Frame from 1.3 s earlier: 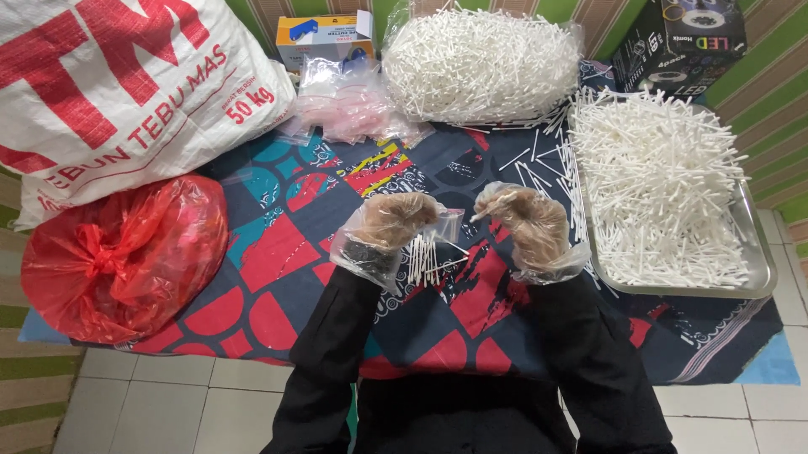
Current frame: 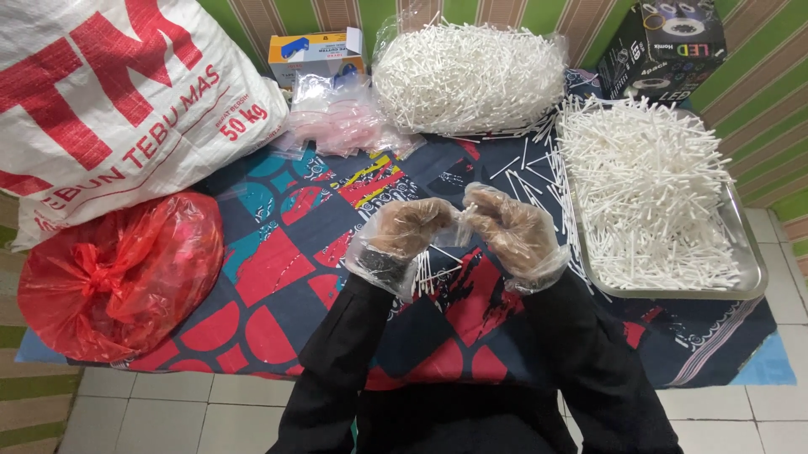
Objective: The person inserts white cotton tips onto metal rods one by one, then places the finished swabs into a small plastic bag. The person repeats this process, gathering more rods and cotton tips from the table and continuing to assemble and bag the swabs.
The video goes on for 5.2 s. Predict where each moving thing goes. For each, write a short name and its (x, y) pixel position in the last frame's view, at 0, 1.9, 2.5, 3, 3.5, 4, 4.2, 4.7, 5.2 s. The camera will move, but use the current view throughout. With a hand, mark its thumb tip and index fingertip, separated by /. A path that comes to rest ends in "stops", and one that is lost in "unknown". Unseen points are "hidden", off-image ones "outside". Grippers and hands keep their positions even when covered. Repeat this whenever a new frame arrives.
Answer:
small clear zip bag: (451, 231) (424, 215) (417, 217) (417, 218) (422, 223) (434, 227) (434, 230) (438, 231) (446, 233)
bunch of white cotton swabs: (427, 271) (427, 271) (425, 268) (438, 246) (451, 224) (458, 230) (467, 232) (446, 220) (459, 215)
left hand: (437, 217)/(448, 220) (411, 199)/(411, 211) (394, 208)/(396, 212) (396, 213)/(400, 220) (410, 215)/(411, 217) (421, 223)/(423, 222) (420, 223)/(422, 225) (428, 228)/(431, 228) (436, 227)/(445, 222)
right hand: (477, 219)/(474, 195) (444, 270)/(449, 266) (428, 267)/(450, 246) (446, 266)/(448, 256) (449, 225)/(453, 217) (458, 234)/(459, 230) (463, 220)/(468, 217) (449, 218)/(461, 209) (445, 211)/(452, 197)

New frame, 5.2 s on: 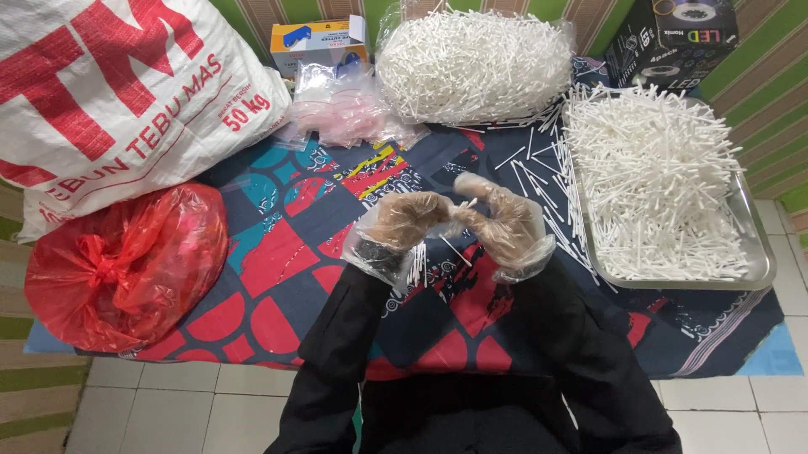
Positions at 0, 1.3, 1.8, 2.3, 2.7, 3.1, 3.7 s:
small clear zip bag: (448, 227) (416, 208) (421, 212) (432, 214) (440, 216) (440, 216) (449, 228)
bunch of white cotton swabs: (418, 264) (422, 253) (447, 236) (463, 224) (472, 227) (468, 224) (459, 214)
left hand: (438, 221)/(447, 216) (411, 201)/(412, 201) (411, 205)/(421, 201) (414, 204)/(427, 200) (431, 210)/(436, 209) (426, 214)/(437, 208) (435, 223)/(442, 217)
right hand: (447, 205)/(454, 191) (419, 261)/(440, 248) (469, 240)/(461, 242) (464, 224)/(466, 215) (466, 225)/(476, 226) (467, 225)/(471, 218) (466, 205)/(476, 194)

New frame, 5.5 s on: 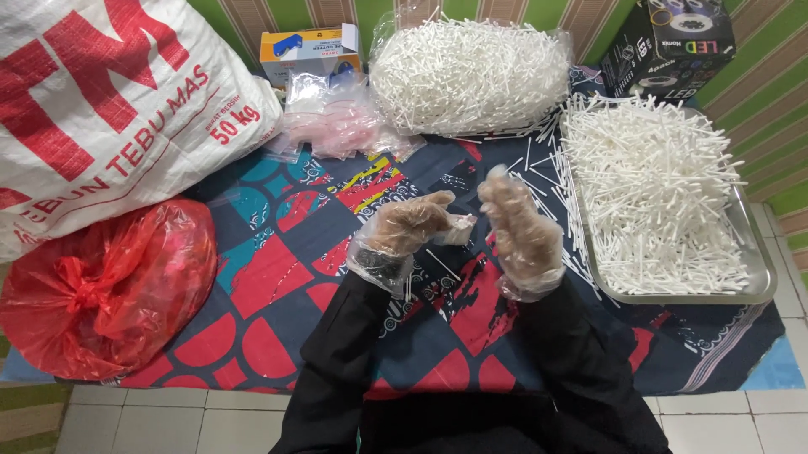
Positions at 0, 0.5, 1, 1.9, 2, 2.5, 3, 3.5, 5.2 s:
small clear zip bag: (456, 230) (457, 236) (451, 222) (426, 198) (428, 198) (427, 208) (426, 207) (433, 218) (436, 223)
few white cotton swabs: (409, 284) (409, 284) (409, 284) (409, 284) (409, 284) (421, 263) (433, 242) (439, 212) hidden
left hand: (439, 231)/(441, 223) (436, 225)/(442, 219) (436, 233)/(438, 223) (414, 203)/(413, 195) (414, 204)/(413, 194) (420, 202)/(422, 199) (412, 211)/(414, 200) (420, 211)/(420, 215) (430, 224)/(430, 228)
right hand: (476, 202)/(484, 175) (465, 190)/(472, 163) (473, 205)/(472, 176) (416, 262)/(454, 268) (402, 273)/(443, 265) (427, 263)/(431, 261) (456, 234)/(448, 232) (459, 207)/(467, 201) (450, 206)/(450, 195)

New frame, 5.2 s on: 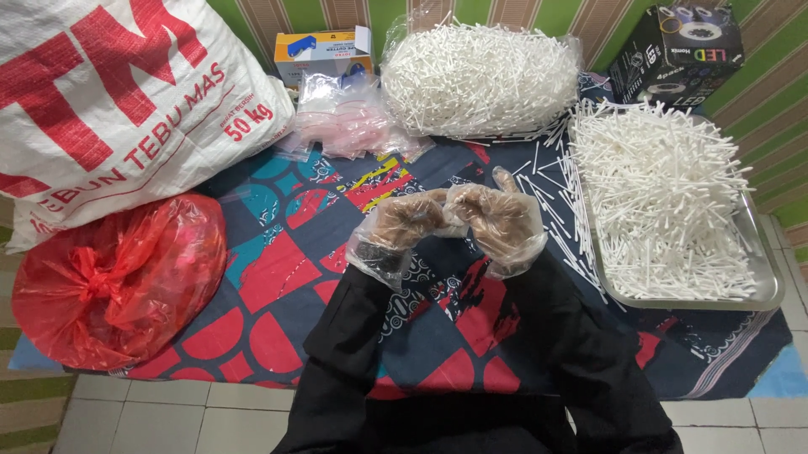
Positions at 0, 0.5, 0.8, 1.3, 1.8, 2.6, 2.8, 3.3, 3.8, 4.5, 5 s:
small clear zip bag: (448, 223) (451, 226) (455, 227) (452, 225) (449, 225) (450, 218) (450, 217) (455, 214) (458, 212) (464, 222) (466, 223)
left hand: (442, 224)/(442, 228) (438, 219)/(441, 224) (441, 221)/(443, 226) (446, 223)/(445, 226) (446, 220)/(449, 224) (461, 222)/(454, 199) (458, 214)/(450, 203) (448, 211)/(446, 191) (446, 225)/(446, 213) (450, 235)/(451, 229) (449, 233)/(453, 225)
right hand: (463, 207)/(463, 196) (455, 217)/(471, 177) (458, 222)/(469, 187) (460, 216)/(464, 192) (453, 225)/(455, 211) (452, 231)/(453, 215) (464, 215)/(452, 214) (457, 236)/(453, 204) (460, 219)/(455, 213) (452, 221)/(459, 205) (452, 221)/(459, 210)

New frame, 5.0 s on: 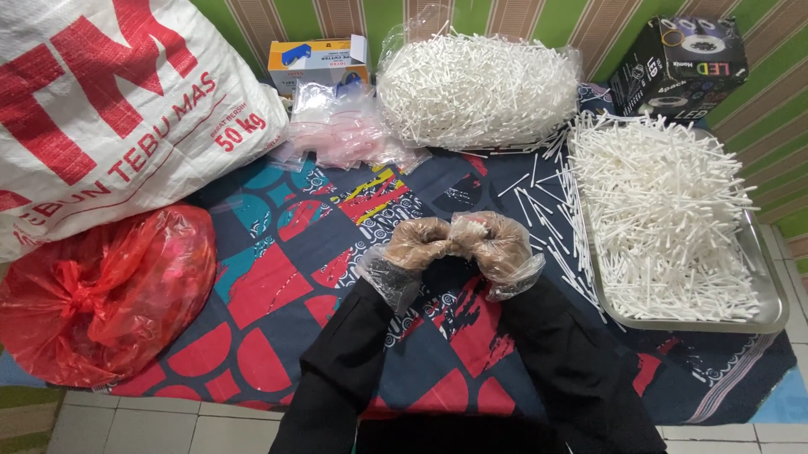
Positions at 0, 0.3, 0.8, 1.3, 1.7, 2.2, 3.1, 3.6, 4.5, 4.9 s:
small clear zip bag: (465, 235) (459, 220) (456, 230) (453, 232) (447, 230) (440, 232) (436, 223) (437, 221) (444, 238) (448, 242)
left hand: (448, 244)/(452, 237) (450, 231)/(451, 220) (454, 230)/(449, 216) (452, 233)/(452, 222) (449, 241)/(450, 223) (450, 241)/(447, 225) (443, 224)/(438, 207) (441, 218)/(435, 200) (452, 232)/(446, 215) (451, 245)/(448, 225)
right hand: (451, 232)/(458, 221) (460, 229)/(460, 218) (466, 231)/(467, 226) (459, 234)/(463, 225) (454, 229)/(470, 196) (451, 236)/(446, 223) (452, 228)/(458, 210) (448, 231)/(451, 225) stops

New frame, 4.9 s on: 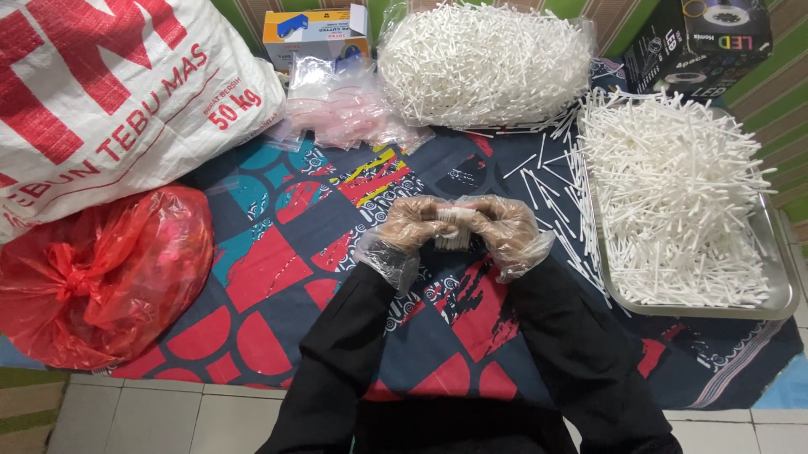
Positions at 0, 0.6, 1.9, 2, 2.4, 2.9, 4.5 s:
small clear zip bag: (452, 227) (453, 234) (431, 214) (423, 209) (349, 219) (316, 225) (318, 212)
left hand: (455, 229)/(451, 209) (449, 211)/(446, 206) (423, 190)/(420, 186) (415, 185)/(410, 181) (348, 188)/(346, 182) (318, 198)/(317, 192) (324, 189)/(315, 173)
right hand: (456, 213)/(460, 206) (462, 208)/(465, 204) (441, 229)/(445, 218) (431, 233)/(444, 205) (352, 248)/(345, 220) (321, 242)/(321, 249) (320, 239)/(327, 232)

